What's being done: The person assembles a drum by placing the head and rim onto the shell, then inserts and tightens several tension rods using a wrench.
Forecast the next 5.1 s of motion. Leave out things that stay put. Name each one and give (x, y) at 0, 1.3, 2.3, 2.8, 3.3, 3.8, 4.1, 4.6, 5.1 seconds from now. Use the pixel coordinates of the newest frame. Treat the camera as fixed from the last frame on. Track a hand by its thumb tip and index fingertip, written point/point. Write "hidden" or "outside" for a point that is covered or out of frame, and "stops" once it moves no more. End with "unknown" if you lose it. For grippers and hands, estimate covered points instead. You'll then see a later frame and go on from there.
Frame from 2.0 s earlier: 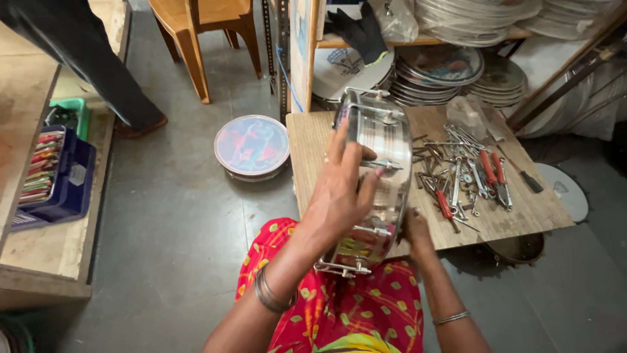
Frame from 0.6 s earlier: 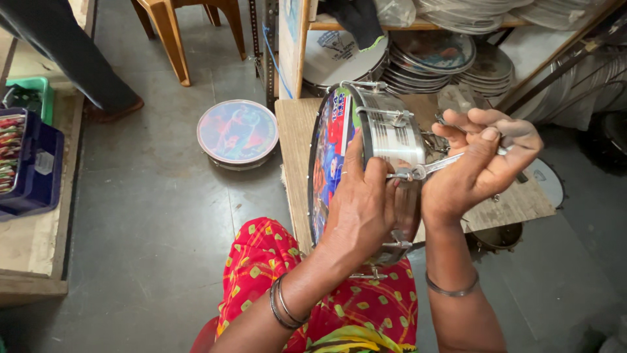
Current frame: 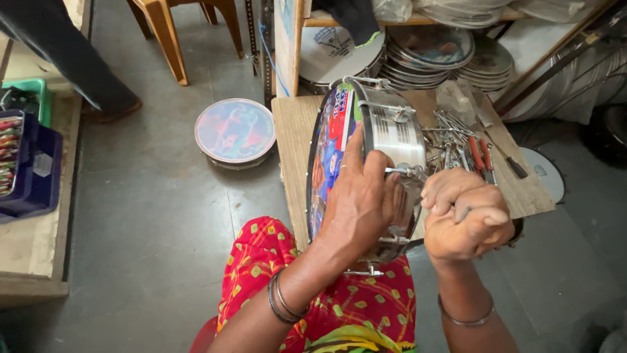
chrome snare drum with colorful printed head: (366, 175) (372, 174) (365, 177) (369, 174) (368, 169) (365, 166) (366, 169) (366, 182) (368, 196)
silver open-ended wrench: hidden (457, 183) (428, 165) (452, 171) (461, 173) (444, 165) (449, 137) (447, 180) (452, 232)
left hand: (396, 176)/(384, 161) (399, 175)/(385, 164) (399, 177)/(384, 163) (397, 171)/(384, 162) (393, 164)/(383, 154) (389, 157)/(378, 145) (390, 158)/(379, 146) (380, 143)/(355, 120) (380, 144)/(379, 124)
right hand: (497, 217)/(460, 208) (515, 185)/(484, 171) (473, 85)/(447, 123) (537, 152)/(485, 161) (537, 182)/(493, 168) (489, 156)/(466, 152) (489, 84)/(457, 113) (482, 162)/(466, 169) (487, 227)/(475, 209)

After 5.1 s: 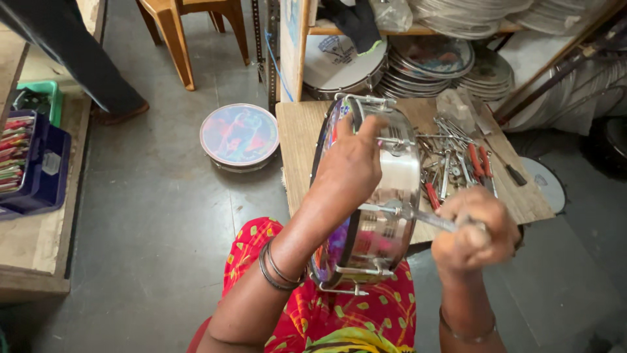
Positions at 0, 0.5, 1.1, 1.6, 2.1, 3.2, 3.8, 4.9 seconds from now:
chrome snare drum with colorful printed head: (365, 191) (355, 195) (358, 176) (365, 167) stops
silver open-ended wrench: (443, 224) (397, 253) (359, 286) (453, 209) (450, 179) (439, 193) (442, 152) (450, 165)
left hand: (377, 142)/(376, 122) (353, 150)/(343, 143) (360, 161)/(352, 152) (376, 171)/(368, 158) (392, 178)/(387, 166) (391, 170)/(383, 158) (391, 180)/(386, 166) (393, 178)/(386, 164)
right hand: (474, 217)/(465, 203) (411, 236)/(398, 238) (379, 231)/(348, 239) (477, 172)/(460, 192) (501, 164)/(475, 181) (474, 195)/(457, 197) (448, 95)/(443, 129) (481, 121)/(463, 144)

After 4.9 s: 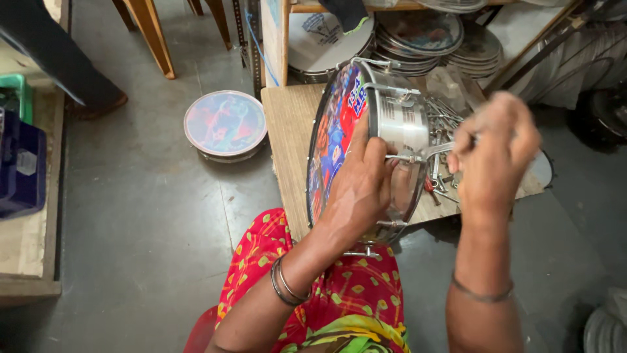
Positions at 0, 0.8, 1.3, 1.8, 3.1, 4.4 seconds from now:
chrome snare drum with colorful printed head: (368, 154) (372, 153) (370, 171) (377, 176) (376, 174) (385, 180)
silver open-ended wrench: (455, 145) (457, 149) (447, 208) (478, 182) (469, 165) (486, 149)
left hand: (396, 163)/(387, 147) (397, 155)/(389, 139) (375, 125)/(370, 97) (398, 164)/(387, 152) (397, 168)/(391, 152) (404, 170)/(391, 154)
right hand: (486, 97)/(468, 123) (497, 102)/(469, 139) (486, 191)/(461, 205) (533, 173)/(495, 182) (517, 129)/(489, 164) (532, 94)/(499, 132)

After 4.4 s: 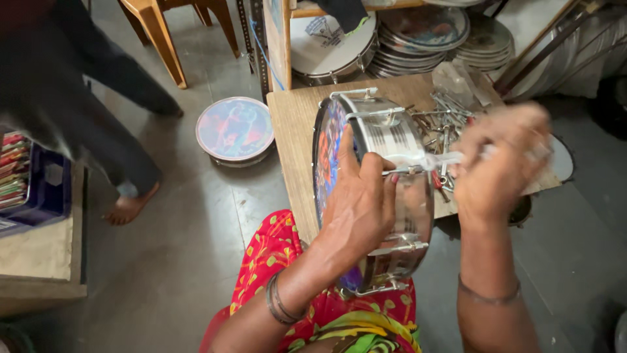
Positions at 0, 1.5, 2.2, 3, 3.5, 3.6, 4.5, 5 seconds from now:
chrome snare drum with colorful printed head: (374, 189) (364, 176) (369, 175) (368, 177) (369, 188) (369, 191) (358, 189) (364, 188)
silver open-ended wrench: (470, 157) hidden (468, 194) (449, 168) (476, 210) (510, 206) (424, 188) (473, 154)
left hand: (392, 179)/(378, 163) (374, 174)/(360, 165) (394, 178)/(385, 167) (399, 174)/(386, 160) (379, 129)/(367, 113) (377, 138)/(364, 126) (362, 178)/(363, 159) (385, 202)/(389, 188)
right hand: (511, 101)/(484, 139) (357, 196)/(350, 209) (513, 199)/(492, 188) (471, 132)/(458, 159) (488, 198)/(487, 203) (507, 203)/(530, 197) (446, 184)/(446, 181) (531, 104)/(498, 121)

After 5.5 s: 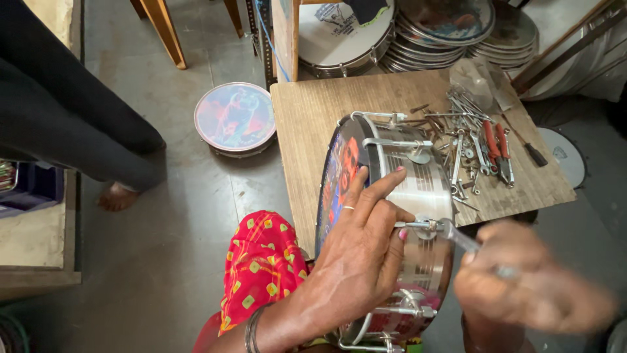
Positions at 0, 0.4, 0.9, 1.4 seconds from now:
silver open-ended wrench: (482, 253) (532, 247) (506, 211) (490, 262)
right hand: (542, 301)/(540, 261) (556, 242)/(561, 224) (540, 172)/(522, 178) (500, 283)/(514, 253)

